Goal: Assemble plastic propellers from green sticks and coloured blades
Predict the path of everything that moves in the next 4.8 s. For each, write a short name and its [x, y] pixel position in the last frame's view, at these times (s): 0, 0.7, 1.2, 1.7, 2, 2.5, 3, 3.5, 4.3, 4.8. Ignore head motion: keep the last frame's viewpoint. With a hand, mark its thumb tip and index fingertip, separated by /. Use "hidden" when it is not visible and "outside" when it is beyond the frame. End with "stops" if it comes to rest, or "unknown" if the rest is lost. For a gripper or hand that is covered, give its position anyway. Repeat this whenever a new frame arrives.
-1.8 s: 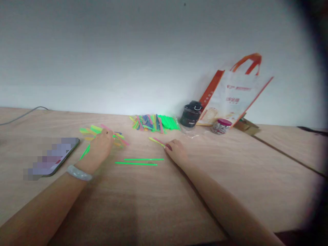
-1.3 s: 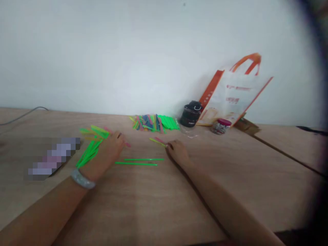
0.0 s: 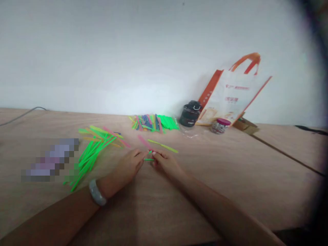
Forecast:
yellow propeller blade: [163, 146] [163, 146] [163, 146] [162, 144] [163, 142] [160, 142] [158, 144] [155, 146] [153, 149] [152, 149]
green stick: [147, 159] [147, 159] [147, 159] [147, 159] [147, 159] [142, 160] [143, 159] [146, 153] [149, 151] [150, 151]
green stick: [146, 154] [146, 153] [122, 137] [121, 142] [121, 145] [109, 161] stops
pink propeller blade: [152, 150] [149, 151] [123, 127] [120, 138] [126, 146] stops
left hand: [143, 159]/[149, 153] [141, 160]/[148, 157] [124, 144]/[130, 139] [112, 142]/[116, 139] [118, 143]/[119, 140] [155, 161]/[155, 161] [155, 162]/[155, 163] [151, 153]/[155, 149] [147, 154]/[151, 152] [144, 155]/[149, 154]
right hand: [153, 153]/[147, 153] [152, 158]/[144, 153] [160, 145]/[156, 142] [167, 146]/[166, 147] [168, 145]/[166, 145] [164, 145]/[159, 142] [161, 146]/[156, 144] [157, 148]/[153, 150] [156, 153]/[149, 149] [154, 152]/[149, 148]

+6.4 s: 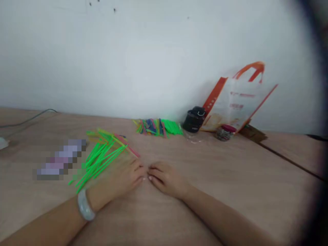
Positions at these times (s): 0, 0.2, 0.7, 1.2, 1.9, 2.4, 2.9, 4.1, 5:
yellow propeller blade: [125, 146] [125, 146] [125, 146] [125, 146] [125, 146] [125, 146] [125, 146] [124, 147] [149, 166]
green stick: [107, 161] [107, 161] [107, 161] [107, 161] [107, 161] [107, 161] [107, 161] hidden [144, 168]
left hand: [142, 175]/[143, 171] [144, 182]/[148, 179] [142, 179]/[145, 176] [141, 181]/[144, 177] [142, 181]/[146, 178] [142, 180]/[145, 178] [142, 179]/[144, 177] [119, 150]/[119, 148] [142, 169]/[143, 170]
right hand: [152, 176]/[148, 174] [150, 179]/[146, 176] [146, 175]/[144, 174] [145, 176]/[142, 175] [147, 176]/[144, 175] [145, 176]/[143, 175] [146, 174]/[144, 174] [147, 174]/[144, 176] [147, 165]/[147, 169]

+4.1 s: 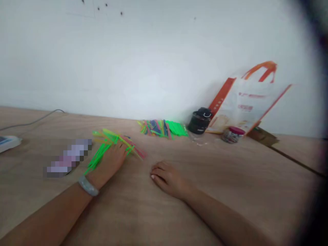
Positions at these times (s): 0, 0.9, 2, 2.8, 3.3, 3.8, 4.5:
yellow propeller blade: [130, 148] [156, 168] [171, 154] [174, 155] stops
green stick: hidden [151, 170] [150, 168] [124, 171] stops
green stick: [117, 165] [117, 165] [117, 165] [117, 165] [117, 165] [117, 165] [136, 159]
pink propeller blade: hidden [129, 142] [129, 142] [160, 170] [159, 169] [171, 158] [168, 154]
green stick: hidden hidden hidden [154, 170] [153, 170] [151, 168] [147, 166]
left hand: [126, 151]/[125, 149] [150, 170]/[150, 172] [147, 166]/[149, 167] [151, 171]/[155, 169] [151, 171]/[152, 173] [151, 168]/[151, 172] [142, 164]/[144, 162]
right hand: [154, 176]/[151, 177] [154, 167]/[155, 171] [172, 155]/[170, 156] [158, 164]/[156, 170] [156, 166]/[157, 172] [166, 154]/[165, 159] [169, 156]/[168, 157]

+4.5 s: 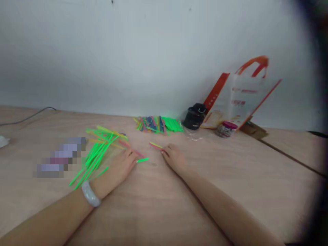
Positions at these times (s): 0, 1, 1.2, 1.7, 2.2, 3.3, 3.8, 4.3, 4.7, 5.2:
green stick: [129, 154] [143, 164] [126, 172] [144, 164] [124, 169] [129, 161] stops
pink propeller blade: [132, 150] [150, 162] [149, 163] [152, 161] [160, 149] [162, 152] stops
green stick: [139, 161] [114, 170] stops
green propeller blade: hidden hidden hidden hidden hidden hidden [113, 139] [150, 163] stops
green stick: hidden hidden hidden hidden hidden hidden [109, 141] [144, 165] stops
left hand: [135, 159]/[138, 158] [142, 166]/[146, 165] [142, 166]/[144, 168] [145, 164]/[146, 168] [145, 165]/[146, 165] [122, 147]/[119, 145] [118, 145]/[116, 145] [144, 167]/[145, 164] [144, 165]/[143, 166] [144, 164]/[144, 167]
right hand: [163, 151]/[162, 152] [149, 161]/[150, 165] [147, 162]/[150, 167] [149, 159]/[152, 166] [162, 149]/[160, 151] [159, 151]/[159, 150] [159, 149]/[157, 149] [147, 161]/[146, 165] stops

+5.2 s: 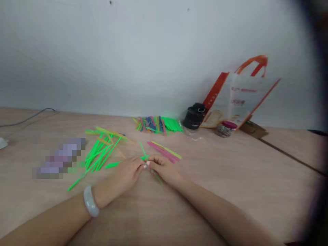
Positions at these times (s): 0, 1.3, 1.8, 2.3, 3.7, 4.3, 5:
green propeller blade: [149, 163] [152, 152] [158, 148] [162, 151] stops
green stick: [144, 164] [125, 173] [139, 163] [126, 166] stops
orange propeller blade: [104, 141] [104, 141] [104, 141] [105, 142] [145, 158] [156, 152] [160, 152]
green stick: [85, 172] [85, 172] [85, 172] hidden [140, 162] [135, 172] [125, 181]
green stick: hidden hidden hidden hidden [110, 165] [110, 165] [102, 182]
left hand: [144, 165]/[144, 168] [140, 169]/[146, 166] [136, 161]/[138, 161] [108, 147]/[109, 148] [144, 165]/[141, 172] [134, 169]/[146, 163] [114, 152]/[114, 152]
right hand: [147, 163]/[147, 166] [156, 154]/[153, 151] [160, 151]/[157, 147] [156, 152]/[155, 153] [146, 161]/[147, 167] [158, 153]/[156, 153] [147, 171]/[143, 168]

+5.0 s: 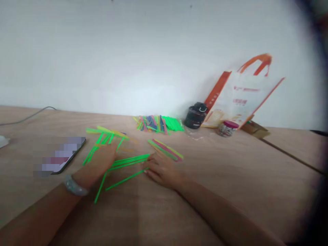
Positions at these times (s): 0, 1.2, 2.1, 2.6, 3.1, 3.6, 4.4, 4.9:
orange propeller blade: [118, 150] [149, 164] [161, 153] [156, 148] [160, 144] [167, 149] stops
green stick: [103, 181] [142, 165] [129, 172] [141, 161] [138, 162] [138, 162] hidden hidden
orange propeller blade: [125, 138] [125, 138] [125, 138] [125, 138] [125, 138] [134, 136] [151, 163] [150, 158]
green stick: [119, 145] [119, 145] [119, 145] [119, 145] [120, 144] [128, 144] [146, 163] [142, 159]
left hand: [114, 151]/[115, 151] [143, 168]/[143, 167] [148, 167]/[149, 168] [138, 162]/[143, 158] [136, 151]/[136, 145] [129, 145]/[131, 141] [147, 163]/[147, 165] [147, 160]/[144, 167]
right hand: [147, 170]/[144, 167] [145, 162]/[147, 166] [161, 145]/[159, 147] [160, 150]/[156, 147] [161, 149]/[158, 144] [159, 150]/[155, 149] [148, 159]/[147, 164] [149, 156]/[150, 162]

